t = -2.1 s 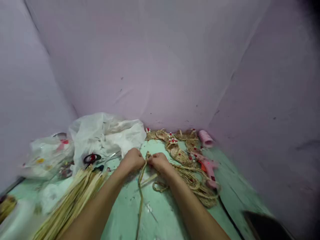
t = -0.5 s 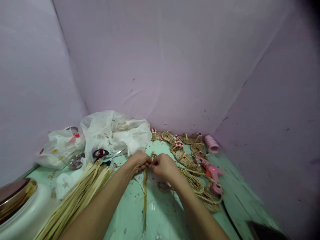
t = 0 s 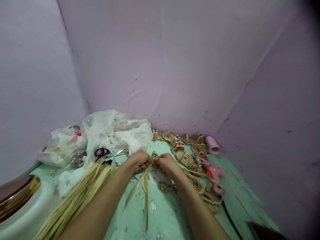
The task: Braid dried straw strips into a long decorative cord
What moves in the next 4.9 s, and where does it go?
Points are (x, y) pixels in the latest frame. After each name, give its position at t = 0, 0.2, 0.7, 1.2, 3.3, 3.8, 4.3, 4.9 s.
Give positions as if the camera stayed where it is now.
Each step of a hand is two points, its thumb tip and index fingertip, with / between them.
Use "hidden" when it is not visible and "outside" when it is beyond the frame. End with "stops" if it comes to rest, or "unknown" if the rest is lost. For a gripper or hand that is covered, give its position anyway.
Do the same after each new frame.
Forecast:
dried straw strip: hidden hidden hidden hidden (97, 194) (124, 170) (172, 183) (169, 190)
right hand: (153, 161)/(154, 164) (154, 163)/(155, 165) (155, 164)/(155, 164) (155, 164)/(154, 166) (110, 170)/(111, 172) (119, 134)/(118, 135) (162, 155)/(160, 152) (156, 165)/(154, 164)

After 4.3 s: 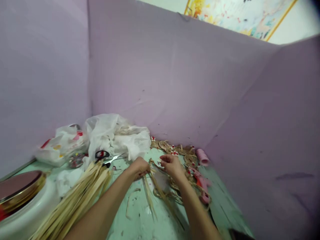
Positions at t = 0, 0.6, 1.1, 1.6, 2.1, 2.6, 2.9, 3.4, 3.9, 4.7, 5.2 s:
braided straw cord with loose ends: (150, 171) (151, 169) (150, 170) (152, 169) (152, 168) (152, 168) (151, 169) (154, 162) (153, 168) stops
dried straw strip: (167, 190) (164, 196) (167, 197) (162, 196) hidden hidden hidden hidden hidden hidden hidden
left hand: (152, 171)/(150, 170) (153, 169)/(149, 171) (150, 170)/(149, 172) (150, 169)/(148, 170) (151, 168)/(148, 170) (150, 170)/(148, 170) (148, 171)/(148, 171) (160, 182)/(162, 179) (152, 167)/(154, 171) (152, 171)/(151, 172) (151, 170)/(149, 171)
right hand: (160, 163)/(158, 160) (154, 171)/(152, 171) (153, 173)/(149, 173) (157, 172)/(152, 170) (149, 174)/(149, 173) (153, 168)/(153, 172) (151, 169)/(151, 170) (152, 170)/(152, 171) (154, 169)/(155, 170) (155, 171)/(154, 173) (153, 175)/(151, 177)

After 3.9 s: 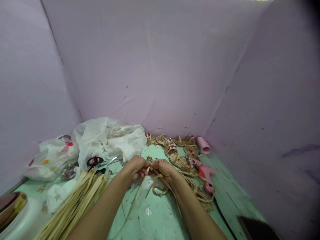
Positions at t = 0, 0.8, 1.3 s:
right hand: (150, 167)/(151, 168) (153, 169)/(152, 171) (149, 173)/(148, 176)

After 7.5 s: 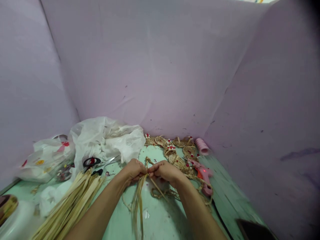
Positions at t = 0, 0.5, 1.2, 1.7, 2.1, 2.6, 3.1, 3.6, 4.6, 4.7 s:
braided straw cord with loose ends: (147, 171) (148, 168) (146, 172) (146, 172) (153, 165) (147, 171) stops
left hand: (147, 172)/(142, 173) (147, 171)/(142, 171) (145, 175)/(144, 175) (144, 173)/(140, 177) (154, 182)/(154, 177) (145, 168)/(146, 163) (149, 176)/(149, 177) (135, 191)/(136, 191) (109, 167)/(109, 168) (129, 172)/(128, 174)
right hand: (155, 175)/(148, 174) (147, 173)/(147, 173) (146, 169)/(149, 175) (146, 171)/(147, 174) (150, 175)/(153, 173) stops

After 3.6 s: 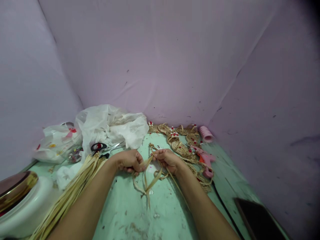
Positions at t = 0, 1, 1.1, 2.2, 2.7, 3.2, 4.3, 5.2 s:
left hand: (140, 172)/(140, 172) (114, 151)/(114, 152) (133, 156)/(133, 157) (150, 154)/(151, 155) (151, 159)/(150, 161) (151, 157)/(150, 161) (150, 159)/(150, 159) (146, 162)/(147, 164)
right hand: (154, 158)/(153, 157) (154, 157)/(153, 156) (154, 157)/(153, 156) (153, 157)/(154, 158) (154, 160)/(152, 161) (153, 162)/(153, 162) (155, 165)/(153, 167) (152, 160)/(153, 161)

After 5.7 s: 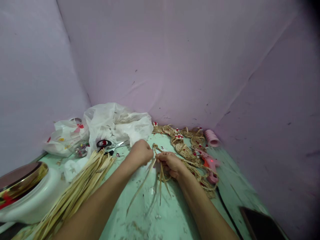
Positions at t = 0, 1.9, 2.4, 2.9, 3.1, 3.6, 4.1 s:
dried straw strip: hidden (90, 188) (73, 188) (165, 170) (168, 178) (167, 182) (165, 189)
right hand: (156, 159)/(158, 161) (106, 161)/(106, 164) (84, 157)/(89, 160) (157, 153)/(161, 154) (162, 158)/(163, 159) (160, 161)/(158, 160) (159, 161)/(156, 163)

